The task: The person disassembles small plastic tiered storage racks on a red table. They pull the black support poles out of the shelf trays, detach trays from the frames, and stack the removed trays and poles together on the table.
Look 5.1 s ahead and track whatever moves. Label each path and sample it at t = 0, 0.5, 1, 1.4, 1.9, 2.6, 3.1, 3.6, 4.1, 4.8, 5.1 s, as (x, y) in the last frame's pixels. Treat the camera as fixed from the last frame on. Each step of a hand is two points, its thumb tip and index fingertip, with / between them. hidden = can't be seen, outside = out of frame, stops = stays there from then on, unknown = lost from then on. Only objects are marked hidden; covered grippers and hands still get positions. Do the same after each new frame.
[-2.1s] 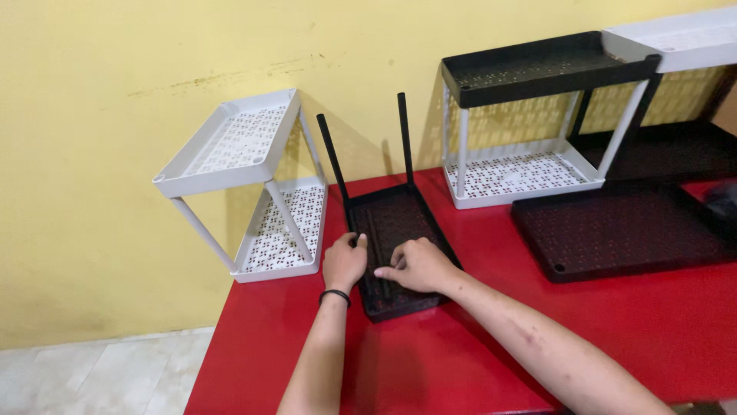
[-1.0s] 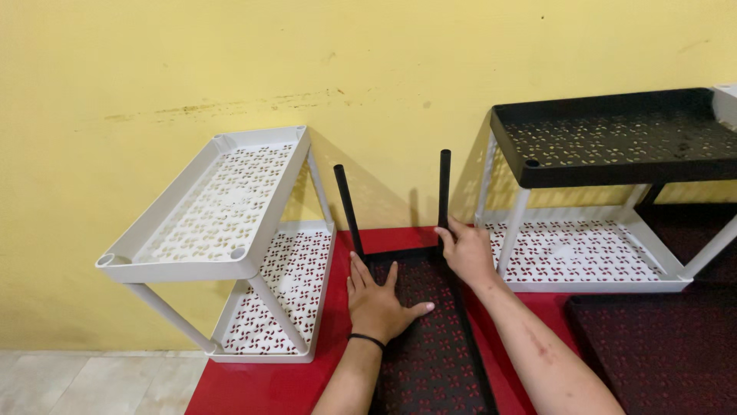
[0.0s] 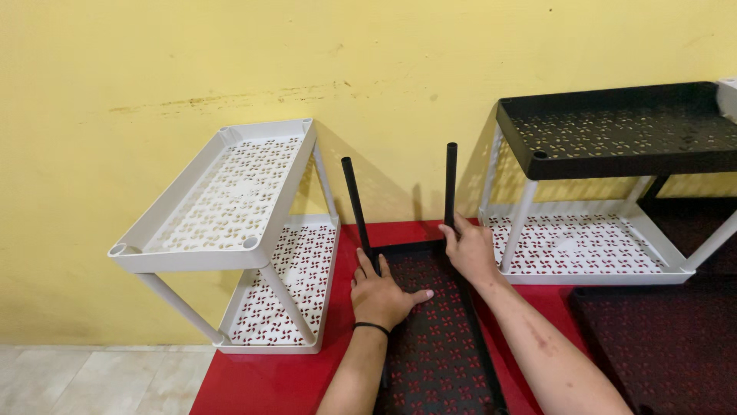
left hand: (431, 296)/(376, 254) (414, 282)/(381, 257) (426, 274)/(403, 240) (434, 284)/(412, 236) (444, 285)/(427, 237) stops
right hand: (445, 226)/(447, 214) (445, 229)/(447, 213) (443, 234)/(443, 221) (440, 232)/(451, 228) (443, 229)/(449, 222) (448, 225)/(450, 207) (443, 228)/(455, 212) (445, 232)/(451, 223) (443, 230)/(454, 222) (445, 232)/(448, 217) (444, 230)/(452, 221)

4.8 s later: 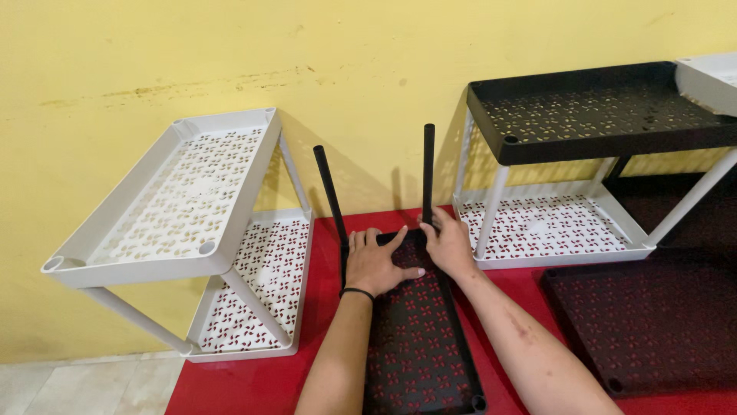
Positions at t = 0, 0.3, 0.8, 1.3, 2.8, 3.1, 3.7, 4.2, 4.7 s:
black perforated tray: (413, 320) (413, 319) (413, 318) (416, 318) (428, 336) (430, 337) (432, 335) stops
black support pole: (427, 176) (429, 176) (427, 174) (427, 171) (381, 335) stops
black support pole: (330, 194) (330, 194) (330, 194) (330, 194) (330, 194) (360, 205) (359, 200) (357, 200) (348, 200)
left hand: (424, 275)/(403, 227) (424, 275)/(403, 226) (423, 276)/(403, 227) (423, 276)/(402, 228) (368, 249)/(370, 234) (371, 255)/(375, 243) stops
right hand: (420, 221)/(423, 206) (419, 219)/(427, 210) (415, 219)/(424, 213) (415, 214)/(432, 214) (377, 254)/(383, 224) (370, 227)/(371, 221) (363, 226)/(369, 218) (361, 228)/(366, 213) (364, 227)/(360, 211)

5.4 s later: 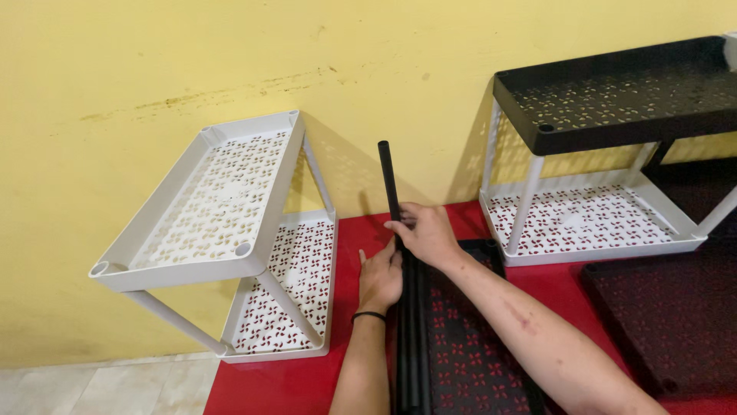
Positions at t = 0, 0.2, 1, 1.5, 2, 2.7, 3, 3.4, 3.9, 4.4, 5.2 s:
black perforated tray: (463, 332) (463, 330) (462, 332) (462, 330) (462, 330) (440, 324) (438, 322) (433, 311) (428, 279) (439, 321) (474, 397)
black support pole: (391, 194) (391, 195) (391, 193) (392, 191) (399, 173) (430, 313) (428, 326) (416, 307) stops
left hand: (397, 255)/(398, 235) (397, 252)/(396, 236) (397, 252)/(400, 236) (400, 249)/(400, 229) (400, 239)/(398, 227) (375, 243)/(366, 239) (386, 252)/(371, 236) (372, 245)/(364, 243) (413, 273)/(375, 240) (416, 326)/(399, 278) (376, 410)/(363, 366)
right hand: (390, 224)/(395, 210) (390, 226)/(388, 214) (391, 226)/(394, 213) (394, 223)/(392, 205) (393, 214)/(399, 197) (425, 324)/(424, 293) (411, 338)/(425, 300) (437, 289)/(455, 259) (433, 262)/(453, 239) (494, 304)/(485, 270) (572, 315)/(547, 282)

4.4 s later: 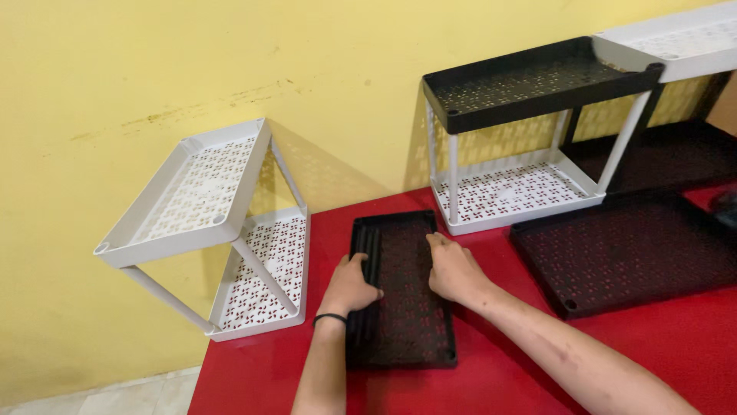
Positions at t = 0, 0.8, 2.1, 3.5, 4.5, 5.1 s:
black perforated tray: (400, 288) (429, 341) (610, 244) (580, 236) stops
white perforated tray: (196, 190) (196, 190) (196, 190) (199, 189) (289, 193) (277, 180)
white rack base with poles: (264, 274) (264, 274) (264, 274) (254, 284) (339, 293) (326, 270)
left hand: (381, 294)/(364, 257) (346, 360)/(334, 327) (521, 225)/(508, 210) (130, 261)/(113, 250) (325, 269)/(269, 243) (222, 223)/(161, 224)
right hand: (441, 266)/(433, 240) (501, 265)/(482, 243) (732, 236)/(723, 220) (257, 234)/(255, 230) (400, 177)/(389, 204) (376, 198)/(358, 202)

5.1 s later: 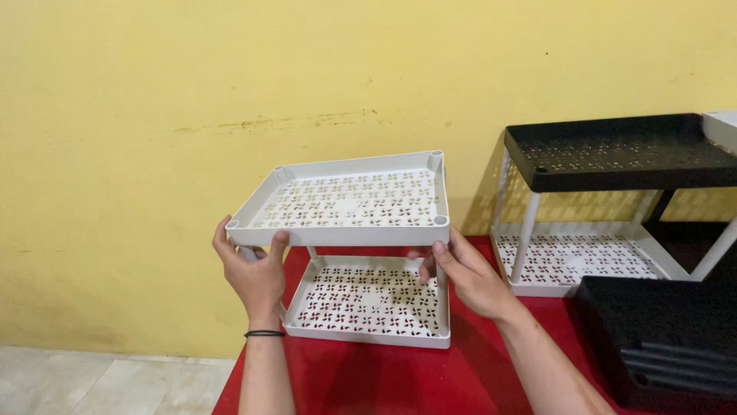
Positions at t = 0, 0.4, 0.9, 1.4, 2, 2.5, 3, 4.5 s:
white perforated tray: (346, 202) (347, 198) (365, 201) (371, 204) (378, 189) (388, 184) (396, 189) (408, 186)
white rack base with poles: (371, 300) (367, 290) (382, 298) (385, 298) (392, 307) (412, 304) (412, 313) (415, 297)
left hand: (286, 232)/(233, 221) (277, 227)/(235, 213) (244, 233)/(255, 246) (272, 224)/(245, 211) (346, 233)/(304, 205) (370, 233)/(320, 205) (391, 259)/(363, 215) (338, 229)/(292, 203)
right hand: (442, 240)/(421, 239) (447, 224)/(440, 246) (474, 190)/(466, 197) (449, 218)/(475, 191) (431, 253)/(415, 257) (471, 217)/(464, 254) (516, 187)/(487, 208) (427, 248)/(416, 263)

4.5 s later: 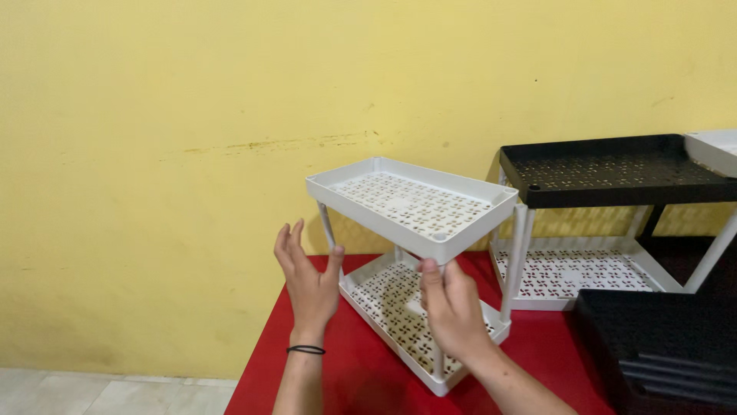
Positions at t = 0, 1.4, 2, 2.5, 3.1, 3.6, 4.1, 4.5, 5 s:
white perforated tray: (409, 203) (364, 195) (372, 200) (247, 228) (288, 323) (303, 322) (313, 306) (313, 300) (308, 298)
white rack base with poles: (417, 311) (418, 306) (431, 296) stops
left hand: (342, 244)/(298, 219) (331, 247)/(272, 233) (337, 250)/(279, 234) (103, 354)/(64, 323) (216, 357)/(215, 364) (238, 352)/(238, 364) (251, 337)/(253, 353) (261, 328)/(257, 344) (368, 325)/(352, 301)
right hand: (428, 261)/(417, 277) (524, 216)/(511, 249) (524, 206)/(560, 193) (362, 199)/(365, 180) (321, 300)/(342, 267) (319, 324)/(344, 289) (331, 323)/(338, 293) (312, 345)/(304, 326) (395, 297)/(395, 286)

